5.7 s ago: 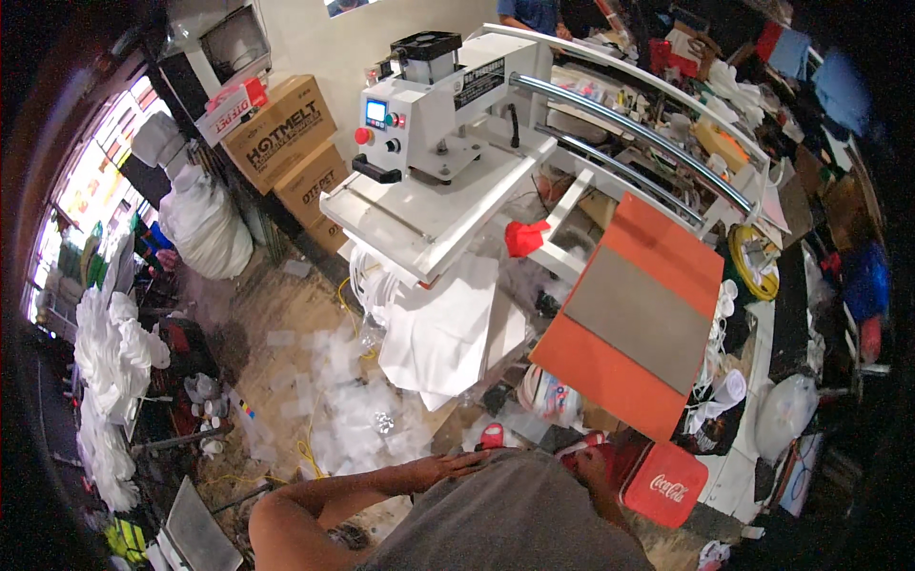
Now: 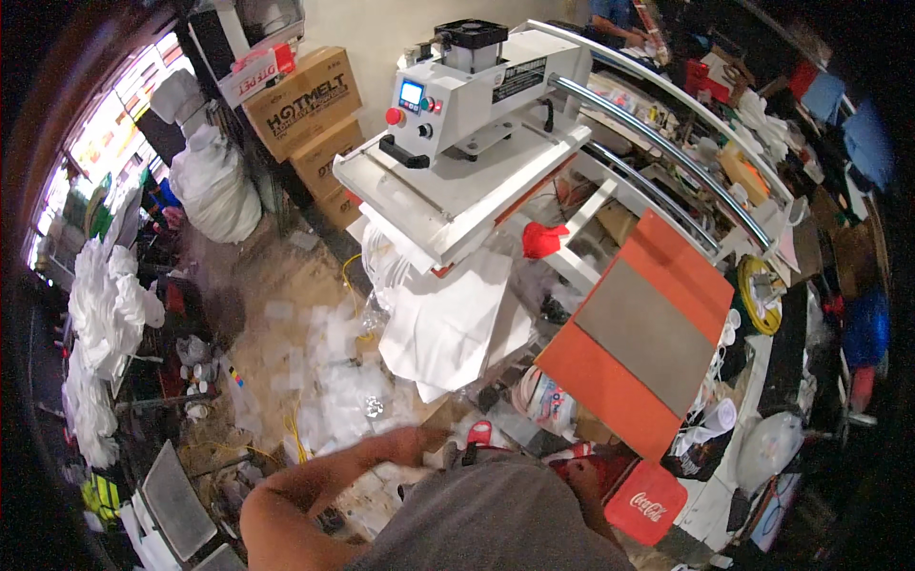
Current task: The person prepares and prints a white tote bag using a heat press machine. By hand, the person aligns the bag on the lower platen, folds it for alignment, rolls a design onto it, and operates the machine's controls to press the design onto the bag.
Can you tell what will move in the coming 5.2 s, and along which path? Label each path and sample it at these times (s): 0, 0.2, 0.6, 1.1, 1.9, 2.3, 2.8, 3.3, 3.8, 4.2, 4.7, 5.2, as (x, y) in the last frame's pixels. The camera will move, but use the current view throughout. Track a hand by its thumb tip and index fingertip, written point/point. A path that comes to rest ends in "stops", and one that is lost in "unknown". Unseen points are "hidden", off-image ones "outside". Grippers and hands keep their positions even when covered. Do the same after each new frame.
white tote bag: (400, 240) (400, 240) (400, 240) (407, 249) (408, 257) (415, 291) (425, 366) (594, 372) (636, 386) (665, 394) (638, 392) (637, 393)
left hand: (437, 462)/(451, 428) (392, 336)/(391, 336) (373, 258)/(363, 257) (395, 241)/(399, 248) (377, 261)/(391, 260) (363, 295)/(387, 289) (384, 376)/(410, 360) (560, 391)/(560, 369) (574, 339)/(572, 320) (612, 333)/(627, 314) (612, 378)/(626, 346) (577, 418)/(599, 379)
right hand: (569, 463)/(572, 464) (565, 463)/(567, 465) (501, 394)/(501, 390) (501, 240)/(504, 227) (454, 284)/(455, 281) (454, 349)/(457, 339) (484, 435)/(481, 393) (582, 409)/(599, 374) (683, 424)/(699, 416) (706, 415)/(716, 399) (663, 423)/(691, 409) (664, 443)/(679, 449)

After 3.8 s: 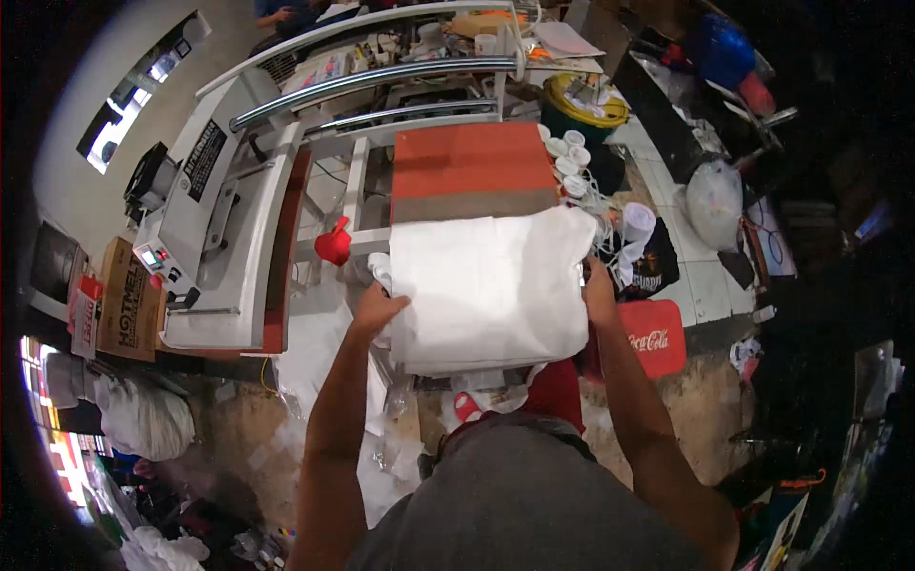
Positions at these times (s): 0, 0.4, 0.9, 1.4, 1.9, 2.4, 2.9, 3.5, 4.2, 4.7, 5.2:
white tote bag: (489, 290) (492, 290) (495, 292) (497, 294) (434, 287) (355, 222) (493, 274) (471, 248) (392, 222) (500, 289) (500, 291)
white tote bag: hidden hidden hidden hidden (558, 286) (506, 297) (563, 319) (544, 297) (523, 300) hidden hidden
left hand: (406, 302)/(395, 286) (411, 279)/(405, 254) (463, 303)/(450, 268) (464, 361)/(449, 317) (486, 367)/(454, 313) (359, 305)/(364, 292) (505, 332)/(523, 282) (462, 307)/(468, 275) (378, 269)/(377, 260) (518, 286)/(507, 294) (510, 283)/(499, 289)
right hand: (574, 275)/(585, 254) (565, 265)/(561, 243) (555, 290)/(572, 255) (574, 304)/(599, 292) (483, 327)/(477, 302) (603, 292)/(611, 289) (595, 289)/(609, 283) (586, 281)/(595, 275) (607, 283)/(613, 279) (608, 275)/(585, 279) (594, 284)/(586, 284)

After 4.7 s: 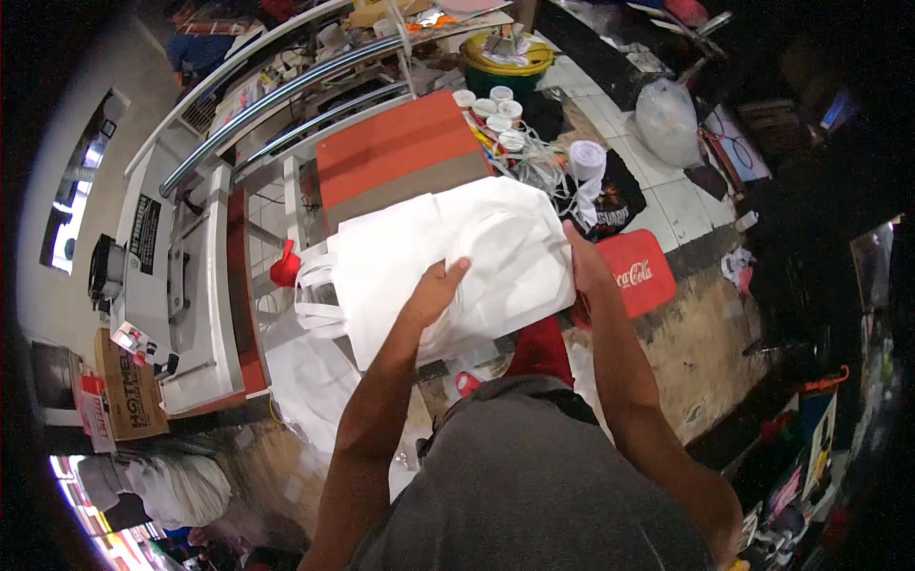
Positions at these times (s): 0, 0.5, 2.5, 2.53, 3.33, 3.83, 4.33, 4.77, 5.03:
white tote bag: (450, 267) (451, 269) outside outside (248, 540) (297, 252) (407, 226) (376, 219) (368, 209)
white tote bag: hidden hidden (303, 484) (311, 481) (327, 392) stops
left hand: (467, 260)/(464, 269) (460, 259)/(455, 266) outside outside outside (258, 314)/(244, 288) (330, 245)/(323, 229) (295, 239)/(283, 223) (275, 226)/(264, 204)
right hand: (565, 225)/(544, 234) (552, 237)/(546, 239) (290, 456)/(287, 450) (299, 442)/(298, 437) (327, 427)/(301, 382) (372, 210)/(372, 188) (485, 190)/(487, 164) (472, 146)/(478, 122) (456, 135)/(463, 117)

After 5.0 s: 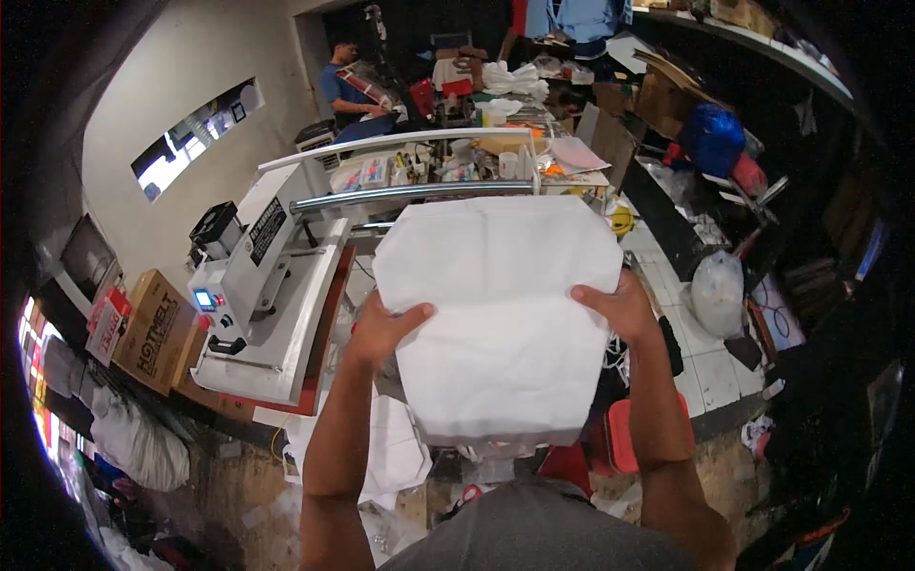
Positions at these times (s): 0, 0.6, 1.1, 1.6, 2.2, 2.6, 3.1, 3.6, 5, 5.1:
white tote bag: (500, 314) (506, 331) (498, 371) (497, 352) (498, 350) (498, 351) (498, 350) (498, 347) (497, 339) (498, 339)
left hand: (431, 297)/(421, 277) (449, 398)/(460, 377) (442, 432)/(458, 409) (449, 398)/(443, 393) (446, 375)/(445, 376) (448, 369)/(442, 379) (446, 370)/(440, 381) (444, 365)/(439, 372) (447, 356)/(438, 364) (448, 355)/(438, 362)
right hand: (573, 285)/(577, 272) (570, 391)/(559, 373) (569, 420)/(553, 405) (560, 389)/(563, 384) (555, 367)/(557, 368) (555, 356)/(562, 361) (549, 350)/(559, 358) (549, 345)/(560, 351) (547, 333)/(551, 331) (549, 332)/(553, 330)

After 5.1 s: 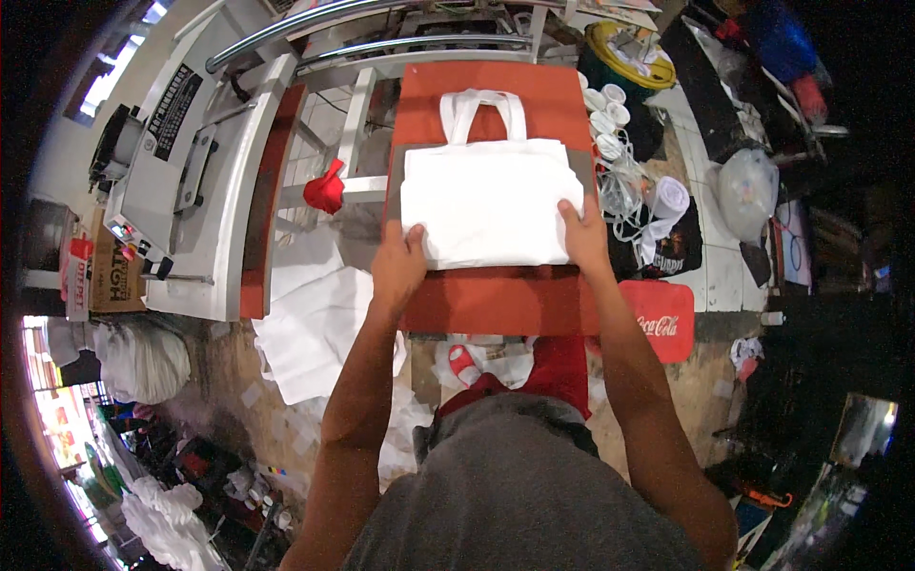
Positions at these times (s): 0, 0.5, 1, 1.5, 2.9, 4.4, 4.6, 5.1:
white tote bag: (489, 203) (487, 197) (487, 197) (488, 196) (488, 220) (464, 233) (411, 140) (486, 250)
left hand: (417, 225)/(405, 232) (411, 212)/(401, 219) (416, 209)/(407, 195) (469, 221)/(454, 180) (433, 323)/(444, 297) (367, 340)/(389, 313) (266, 213)/(276, 179) (400, 324)/(410, 291)
right hand: (563, 201)/(569, 197) (564, 195)/(573, 200) (562, 195)/(575, 202) (524, 201)/(528, 165) (574, 269)/(574, 210) (546, 237)/(524, 216) (582, 145)/(558, 107) (556, 312)/(540, 284)

